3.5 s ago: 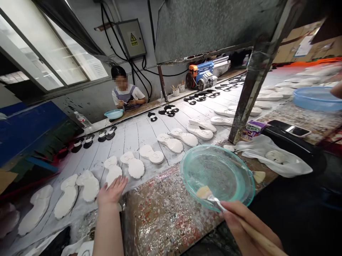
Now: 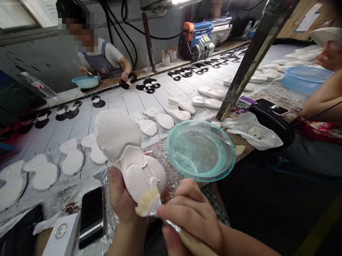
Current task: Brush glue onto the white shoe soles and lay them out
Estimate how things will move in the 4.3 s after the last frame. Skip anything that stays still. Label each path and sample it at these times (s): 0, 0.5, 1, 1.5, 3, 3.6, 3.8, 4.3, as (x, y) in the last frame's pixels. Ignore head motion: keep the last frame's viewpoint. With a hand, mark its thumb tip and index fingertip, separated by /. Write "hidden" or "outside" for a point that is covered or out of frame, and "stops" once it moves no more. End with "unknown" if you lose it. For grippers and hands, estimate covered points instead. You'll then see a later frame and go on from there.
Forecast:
wooden-handled glue brush: (179, 231) (206, 204) (194, 190) (190, 145) (139, 230) (214, 199) (200, 173) (187, 220)
white shoe sole: hidden (129, 165) (142, 162) (121, 165) (128, 165) (128, 174) (133, 177) (134, 169)
right hand: (168, 236)/(159, 226) (180, 205)/(172, 206) (175, 188)/(167, 196) (181, 151)/(186, 157) (150, 248)/(139, 234) (172, 187)/(169, 199) (171, 179)/(168, 190) (164, 199)/(156, 188)

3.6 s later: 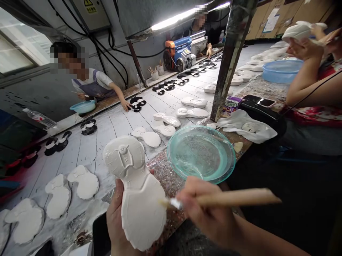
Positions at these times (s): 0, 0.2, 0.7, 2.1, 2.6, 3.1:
wooden-handled glue brush: (219, 200) (202, 177) (197, 224) (212, 208) (216, 199) (223, 217)
white shoe sole: (136, 191) (141, 193) (141, 184) hidden hidden (156, 191)
left hand: (124, 182)/(146, 172) (129, 183)/(148, 174) (128, 174)/(149, 165) unknown
right hand: (179, 195)/(179, 208) (177, 188)/(176, 199) (173, 208)/(164, 199) (197, 223)/(187, 223) (209, 208)/(196, 204) (195, 228)/(188, 218)

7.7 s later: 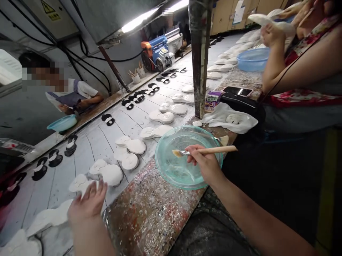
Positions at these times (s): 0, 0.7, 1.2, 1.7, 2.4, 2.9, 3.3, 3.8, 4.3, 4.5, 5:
wooden-handled glue brush: (205, 151) (186, 156) (186, 153) (204, 210) (210, 196) outside outside outside (219, 217) (210, 244) (182, 161)
white shoe sole: (126, 158) (131, 178) (136, 199) (145, 194) (126, 207) (102, 215) (105, 218) (108, 222) (122, 224) (131, 218) (122, 230)
right hand: (190, 150)/(187, 155) (177, 159)/(178, 162) (179, 161)/(182, 165) (181, 219)/(174, 217) (182, 211)/(176, 213) (174, 250)/(160, 246) outside outside (178, 220)/(176, 229) (169, 239)/(164, 244) (179, 166)/(185, 169)

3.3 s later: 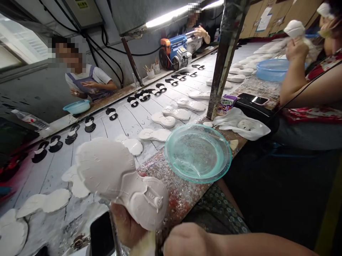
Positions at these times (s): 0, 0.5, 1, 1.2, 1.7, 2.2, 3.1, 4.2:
wooden-handled glue brush: (147, 247) (168, 237) (229, 202) (221, 221) (189, 155) (197, 168) (165, 228) (186, 155)
white shoe sole: (132, 180) (131, 186) (146, 187) (151, 186) (136, 200) (148, 187) (128, 186) (139, 194)
right hand: outside (176, 247)/(167, 249) (188, 201)/(186, 207) (180, 213)/(176, 216) (185, 159)/(191, 163) (181, 163)/(179, 173) (168, 237)/(158, 234) (169, 161)/(168, 172)

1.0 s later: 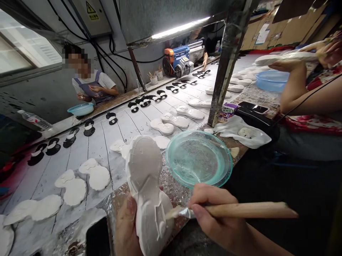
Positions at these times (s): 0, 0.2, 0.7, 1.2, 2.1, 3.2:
wooden-handled glue brush: (231, 211) (222, 232) (190, 161) (197, 175) (166, 238) (188, 161)
white shoe sole: (148, 193) (153, 193) (134, 207) (147, 193) (134, 187) (144, 197)
left hand: (131, 198)/(147, 188) (139, 198)/(153, 189) (125, 194)/(143, 186) (138, 193)/(142, 179) (120, 182)/(135, 167) (131, 194)/(133, 175)
right hand: (189, 209)/(186, 216) (181, 222)/(177, 224) (185, 165)/(191, 169) (182, 169)/(179, 180) (168, 247)/(158, 243) (171, 167)/(169, 178)

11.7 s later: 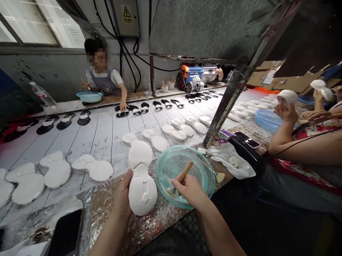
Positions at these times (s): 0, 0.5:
wooden-handled glue brush: (180, 179) (187, 221)
right hand: (174, 178)/(177, 187) (167, 215)/(161, 214)

